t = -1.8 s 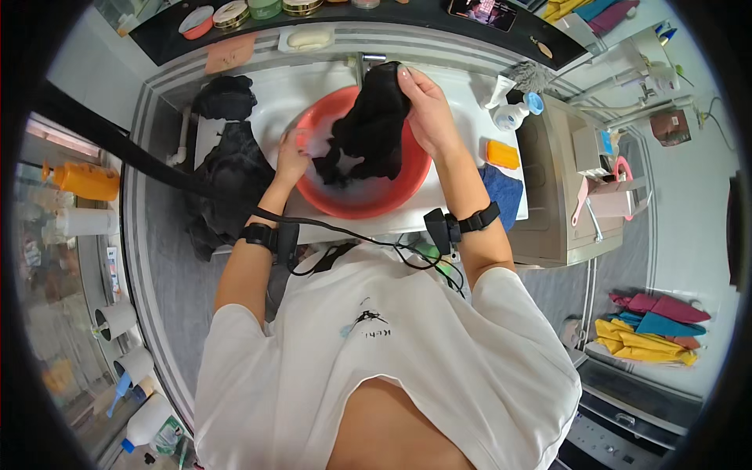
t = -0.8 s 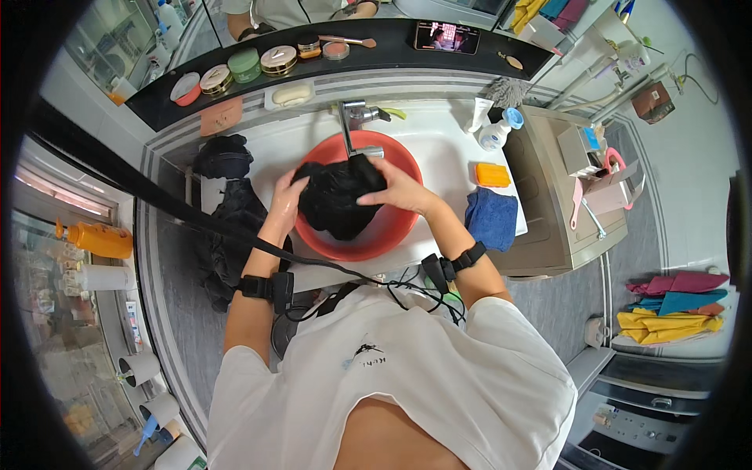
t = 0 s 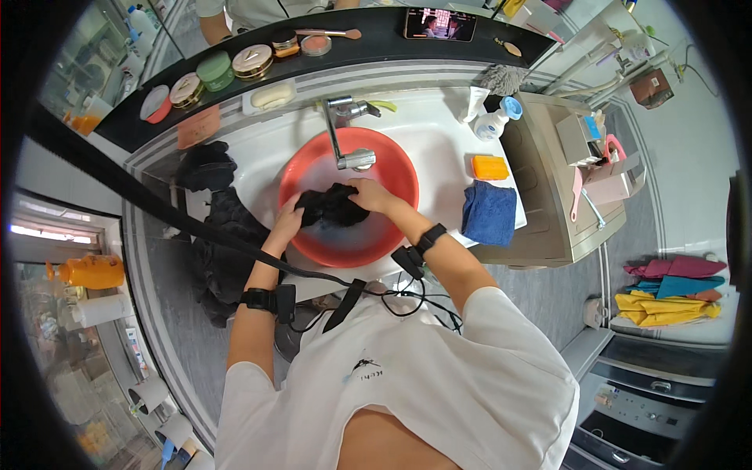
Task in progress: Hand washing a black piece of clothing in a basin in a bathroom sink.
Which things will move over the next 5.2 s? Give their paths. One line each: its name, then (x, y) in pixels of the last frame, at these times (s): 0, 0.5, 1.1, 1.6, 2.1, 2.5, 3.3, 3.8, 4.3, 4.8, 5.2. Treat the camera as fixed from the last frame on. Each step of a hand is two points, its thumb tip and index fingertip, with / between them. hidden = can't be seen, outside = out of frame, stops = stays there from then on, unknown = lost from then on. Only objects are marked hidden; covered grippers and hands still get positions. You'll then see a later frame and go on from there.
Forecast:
small black garment: (331, 207) (331, 215) (334, 220) (322, 222) (319, 231) (334, 213) (331, 215) (309, 222) (323, 227) (332, 214) (326, 218)
left hand: (302, 210)/(302, 191) (328, 233)/(334, 203) (326, 207)/(328, 194) (306, 196)/(329, 203) (304, 206)/(317, 202) (324, 221)/(318, 218) (324, 211)/(330, 214) (292, 212)/(309, 210) (306, 212)/(318, 211) (339, 227)/(317, 212) (332, 230)/(322, 223)
right hand: (347, 199)/(344, 188) (351, 228)/(348, 222) (329, 191)/(333, 191) (314, 212)/(322, 210) (303, 209)/(312, 212) (347, 202)/(351, 193) (343, 211)/(342, 194) (287, 243)/(292, 231) (314, 203)/(319, 197) (338, 227)/(341, 205) (351, 213)/(347, 198)

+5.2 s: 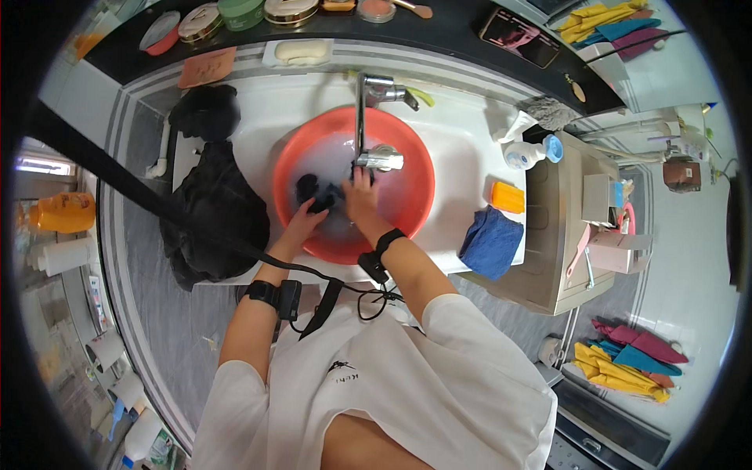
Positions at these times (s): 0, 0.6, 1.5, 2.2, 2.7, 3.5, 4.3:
small black garment: (322, 196) (303, 206) (327, 200) (311, 197) (306, 195) (343, 205) (320, 202)
left hand: (326, 214)/(316, 201) (298, 197)/(307, 189) (314, 204)/(300, 196) (305, 187)/(330, 194) (298, 177)/(319, 179) (343, 222)/(335, 211) (318, 210)/(301, 186)
right hand: (349, 196)/(350, 180) (286, 231)/(304, 207) (337, 214)/(348, 187) (308, 210)/(324, 189) (289, 207)/(307, 189) (353, 168)/(340, 178) (323, 194)/(339, 176)

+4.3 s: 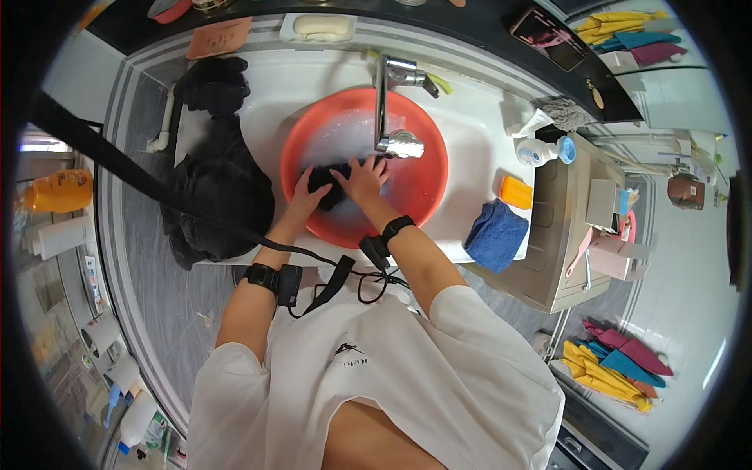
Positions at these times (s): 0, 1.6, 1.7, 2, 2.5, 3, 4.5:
small black garment: (330, 182) (335, 173) (333, 174) (334, 181) (333, 183) (308, 185) (337, 174)
left hand: (328, 190)/(312, 164) (331, 184)/(319, 164) (329, 188)/(318, 164) (324, 196)/(329, 173) (320, 164)/(327, 161) (303, 165)/(325, 170) (322, 161)/(326, 161)
right hand: (334, 174)/(352, 157) (352, 164)/(366, 150) (345, 170)/(360, 152) (339, 193)/(348, 173) (325, 176)/(338, 163) (290, 198)/(303, 184) (345, 179)/(352, 157)

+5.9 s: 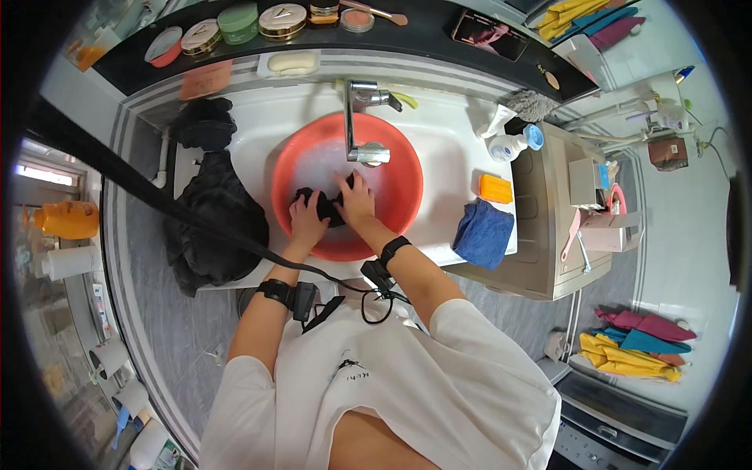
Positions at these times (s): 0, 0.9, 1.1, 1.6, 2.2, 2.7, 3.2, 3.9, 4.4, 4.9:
small black garment: (325, 207) (309, 211) (302, 204) (308, 206) (331, 203) (334, 203) (322, 185) (328, 199) (331, 189) (329, 199)
left hand: (325, 219)/(315, 191) (295, 190)/(311, 189) (287, 194)/(303, 191) (290, 189)/(307, 185) (315, 222)/(310, 195) (308, 224)/(297, 195) (322, 209)/(300, 183) (314, 174)/(318, 166) (311, 157)/(315, 150) (309, 163)/(316, 157)
right hand: (337, 203)/(342, 179) (299, 209)/(307, 194) (285, 220)/(292, 205) (306, 185)/(314, 174) (339, 208)/(339, 192) (327, 228)/(321, 204) (321, 180)/(321, 164) (336, 222)/(333, 198) (344, 204)/(347, 181) (338, 219)/(337, 192)

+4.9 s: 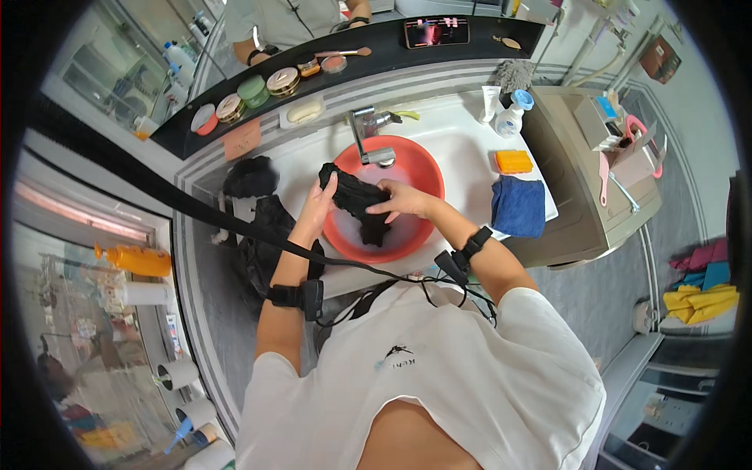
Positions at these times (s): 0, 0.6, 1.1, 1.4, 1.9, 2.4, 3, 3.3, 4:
small black garment: (360, 202) (355, 176) (377, 214) (378, 218) (385, 220) (358, 218) (369, 218) (373, 216) (361, 229)
left hand: (334, 174)/(341, 173) (321, 160)/(321, 146) (340, 218)/(342, 204) (368, 241)/(369, 210) (379, 238)/(370, 226) (341, 217)/(359, 217) (349, 206)/(364, 208) (362, 222)/(355, 219) (342, 217)/(361, 217)
right hand: (371, 217)/(368, 199) (383, 150)/(381, 132) (403, 195)/(406, 172) (385, 223)/(394, 194) (391, 225)/(395, 199) (337, 232)/(341, 223) (366, 193)/(373, 190) (384, 197)/(385, 190) (360, 230)/(357, 216)

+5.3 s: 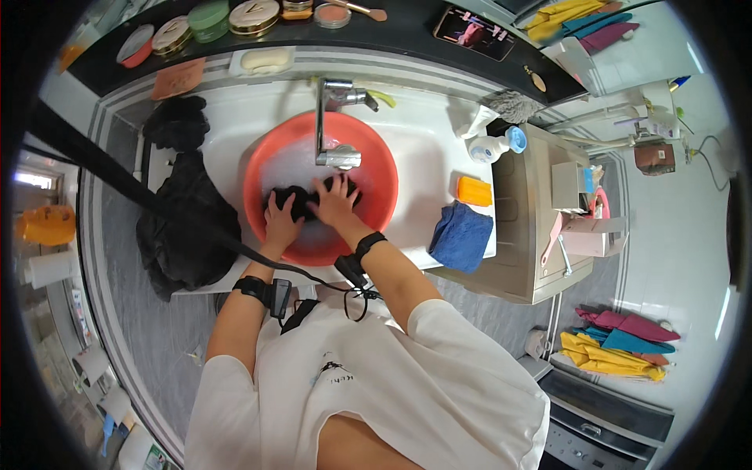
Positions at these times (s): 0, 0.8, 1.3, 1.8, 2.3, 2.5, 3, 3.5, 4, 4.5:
small black garment: (305, 200) (291, 205) (285, 197) (299, 212) (300, 196) (304, 204) (275, 214) (283, 211) (300, 200) (299, 194)
left hand: (300, 218)/(291, 193) (279, 186)/(296, 189) (267, 196)/(285, 196) (280, 190)/(292, 194) (299, 228)/(298, 200) (303, 222)/(299, 205) (264, 190)/(280, 185) (271, 192)/(288, 188) (289, 202)/(274, 189) (303, 218)/(302, 203)
right hand: (316, 200)/(325, 179) (288, 206)/(293, 200) (263, 206)/(271, 203) (309, 185)/(316, 182) (316, 210)/(322, 181) (326, 204)/(326, 185) (267, 223)/(269, 210) (270, 195)/(278, 184) (312, 186)/(324, 167) (321, 195)/(323, 177)

